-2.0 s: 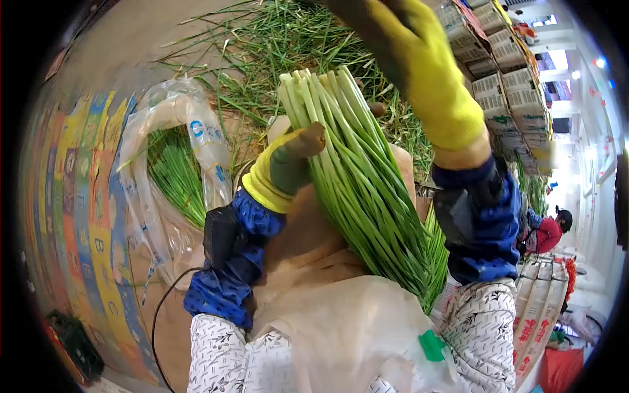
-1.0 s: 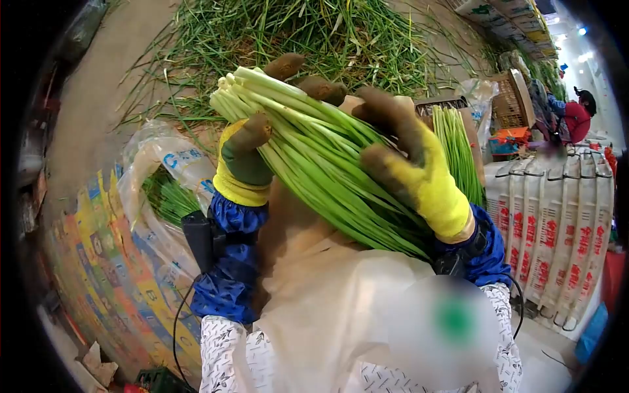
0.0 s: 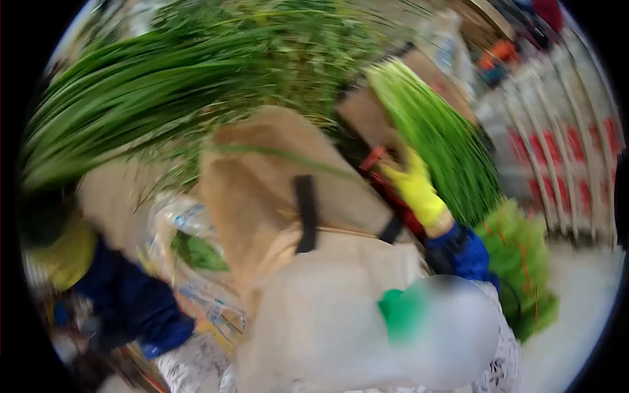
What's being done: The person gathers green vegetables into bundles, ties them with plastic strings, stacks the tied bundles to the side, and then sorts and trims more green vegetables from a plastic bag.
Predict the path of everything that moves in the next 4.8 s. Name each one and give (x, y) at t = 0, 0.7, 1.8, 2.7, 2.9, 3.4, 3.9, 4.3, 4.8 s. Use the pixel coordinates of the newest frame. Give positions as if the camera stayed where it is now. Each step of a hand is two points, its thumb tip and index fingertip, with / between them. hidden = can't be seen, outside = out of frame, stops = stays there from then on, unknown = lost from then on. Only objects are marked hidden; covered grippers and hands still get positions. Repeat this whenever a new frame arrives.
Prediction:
bundle of green chives: (138, 93) (214, 120) outside (517, 130) (450, 109) (431, 119) (436, 123) (426, 127) (423, 121)
left hand: (85, 150)/(76, 100) (332, 172)/(327, 160) (421, 17)/outside (497, 91)/(504, 96) (441, 72)/(449, 78) (424, 43)/(416, 20) (440, 87)/(437, 82) (439, 98)/(432, 91) (416, 105)/(403, 96)
right hand: (382, 162)/(390, 134) (317, 173)/(326, 109) unknown

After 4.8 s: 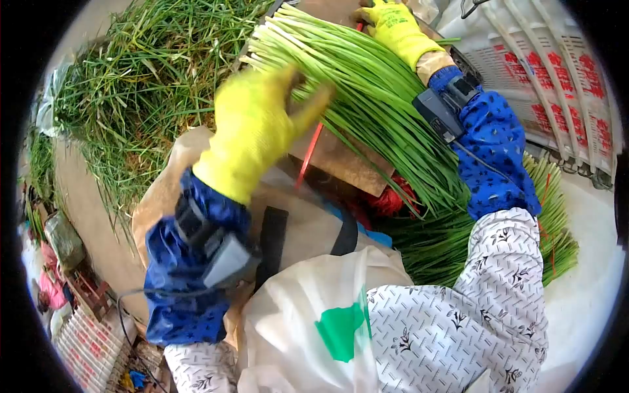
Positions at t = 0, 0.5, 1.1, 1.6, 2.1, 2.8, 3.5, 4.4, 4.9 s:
bundle of green chives: (359, 88) (359, 88) (361, 100) (345, 97) (359, 95) (363, 91) (387, 92) (336, 116) (336, 116)
red plastic string: (313, 147) (320, 135) (316, 147) stops
left hand: (323, 93)/(298, 82) (305, 159)/(303, 156) (305, 62)/(290, 34) (294, 58)/(286, 38) (319, 40)/(303, 28) (161, 55)/(131, 35) (364, 59)/(365, 28) (221, 286)/(219, 284) (225, 291)/(223, 288)
right hand: (361, 28)/(358, 17) (368, 26)/(365, 18) (364, 63)/(367, 28) (339, 63)/(338, 36) (344, 47)/(347, 42) (378, 37)/(384, 19) (383, 38)/(398, 10) (302, 64)/(280, 37) (142, 191)/(121, 209)

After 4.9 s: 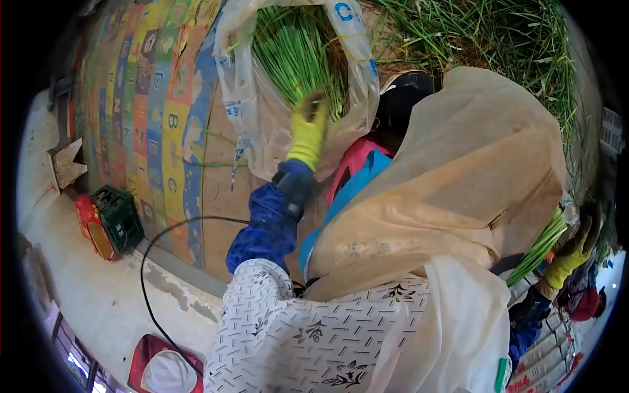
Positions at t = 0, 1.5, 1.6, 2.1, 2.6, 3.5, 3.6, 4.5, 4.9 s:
bundle of green chives: (539, 251) (539, 251) (539, 251) (539, 251) (508, 248) (504, 254) (503, 253) (512, 253) (504, 246)
red plastic string: (508, 232) (508, 232) (508, 232) (508, 232) (539, 254) (503, 230) (503, 231) (526, 253) (522, 246)
left hand: (329, 103)/(322, 93) (281, 107)/(268, 94) (285, 91)/(274, 73) (595, 224)/(616, 212) (537, 255)/(542, 247) (537, 252)/(536, 246) (537, 254)/(537, 247) (537, 250)/(537, 244) (536, 245)/(536, 242)
right hand: (581, 227)/(590, 212) (539, 270)/(549, 264) (534, 279)/(542, 274) (524, 268)/(540, 278) (527, 260)/(535, 264) (547, 272)/(547, 272) (525, 268)/(525, 267) (537, 268)/(544, 272) (534, 251)/(537, 256)

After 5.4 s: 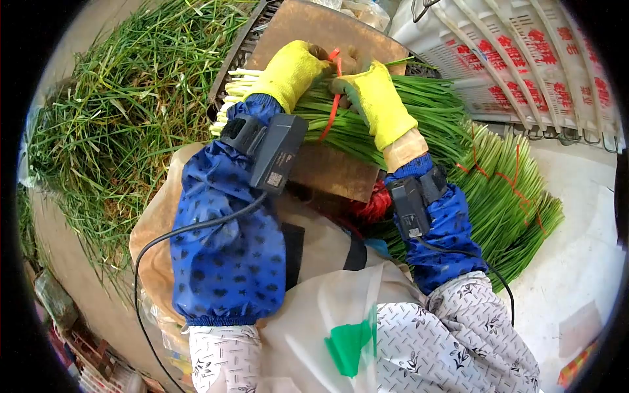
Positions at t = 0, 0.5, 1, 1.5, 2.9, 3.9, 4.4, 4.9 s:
bundle of green chives: (349, 110) (351, 115) (348, 117) (377, 118) (387, 124) (368, 110) (383, 93) (292, 51)
red plastic string: (335, 98) (334, 103) (334, 109) (322, 124) (324, 134) (325, 110) (328, 108) (334, 105)
left hand: (329, 66)/(324, 62) (329, 66)/(326, 63) (330, 72)/(336, 67) (328, 72)/(324, 56) (328, 81)/(332, 46) (358, 144)/(347, 74) (372, 147)/(341, 33) (321, 114)/(312, 77)
right hand: (334, 88)/(345, 52) (329, 87)/(346, 51) (334, 80)/(342, 53) (340, 93)/(359, 55) (333, 96)/(328, 85) (358, 129)/(352, 120) (366, 79)/(358, 70) (342, 76)/(325, 66)

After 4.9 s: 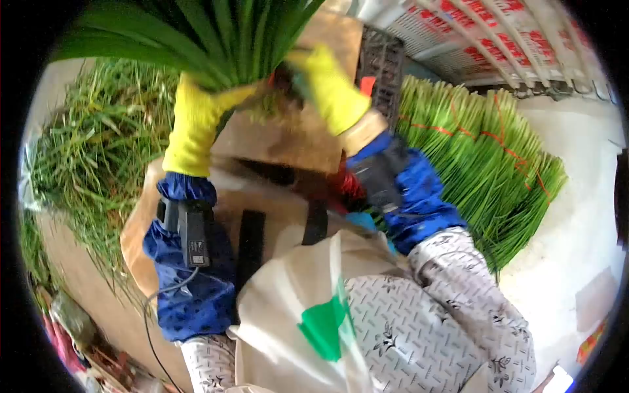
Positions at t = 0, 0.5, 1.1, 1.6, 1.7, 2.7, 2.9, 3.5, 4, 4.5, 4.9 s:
bundle of green chives: (226, 44) (319, 73) (328, 85) (298, 60) (292, 61) (276, 75) (281, 84) (320, 75) (338, 79) (335, 72) (335, 82)
red plastic string: (270, 81) (278, 91) (274, 102) (262, 46) (274, 48) (280, 90) (277, 104) (280, 93) (295, 105) (303, 123) (303, 123)
left hand: (253, 89)/(244, 61) (220, 44)/outside (237, 118)/(245, 60) (270, 78)/(257, 39) (283, 83)/(259, 38) (277, 89)/(274, 76) (275, 96)/(274, 81) (285, 106)/(284, 49) (290, 111)/(294, 53) (271, 126)/(278, 61) (269, 130)/(281, 68)
right hand: (266, 53)/(254, 49) (269, 117)/(265, 125) (319, 76)/(298, 69) (279, 33)/(265, 27) (293, 21)/(278, 14) (300, 75)/(273, 69) (306, 103)/(282, 98) (289, 113)/(274, 118) (307, 140)/(293, 129) (351, 175)/(338, 134) (417, 146)/(409, 125)

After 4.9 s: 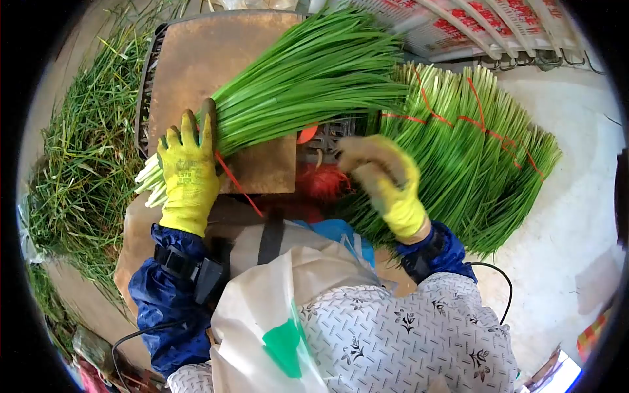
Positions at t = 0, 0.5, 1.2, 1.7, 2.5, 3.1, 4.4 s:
bundle of green chives: (270, 98) (277, 98) (274, 101) (269, 115) (261, 81) (244, 88) (228, 114)
left hand: (214, 164)/(206, 103) (219, 177)/(229, 119) (185, 156)/(204, 127) (186, 159)/(213, 141) (183, 139)/(187, 81) (179, 142)/(189, 85) (137, 109)/(153, 86)
right hand: (357, 171)/(346, 146) (427, 121)/(405, 120) (431, 145)/(410, 137) (422, 148)/(396, 143) (259, 213)/(234, 156) (327, 60)/(323, 44) (186, 131)/(181, 109)

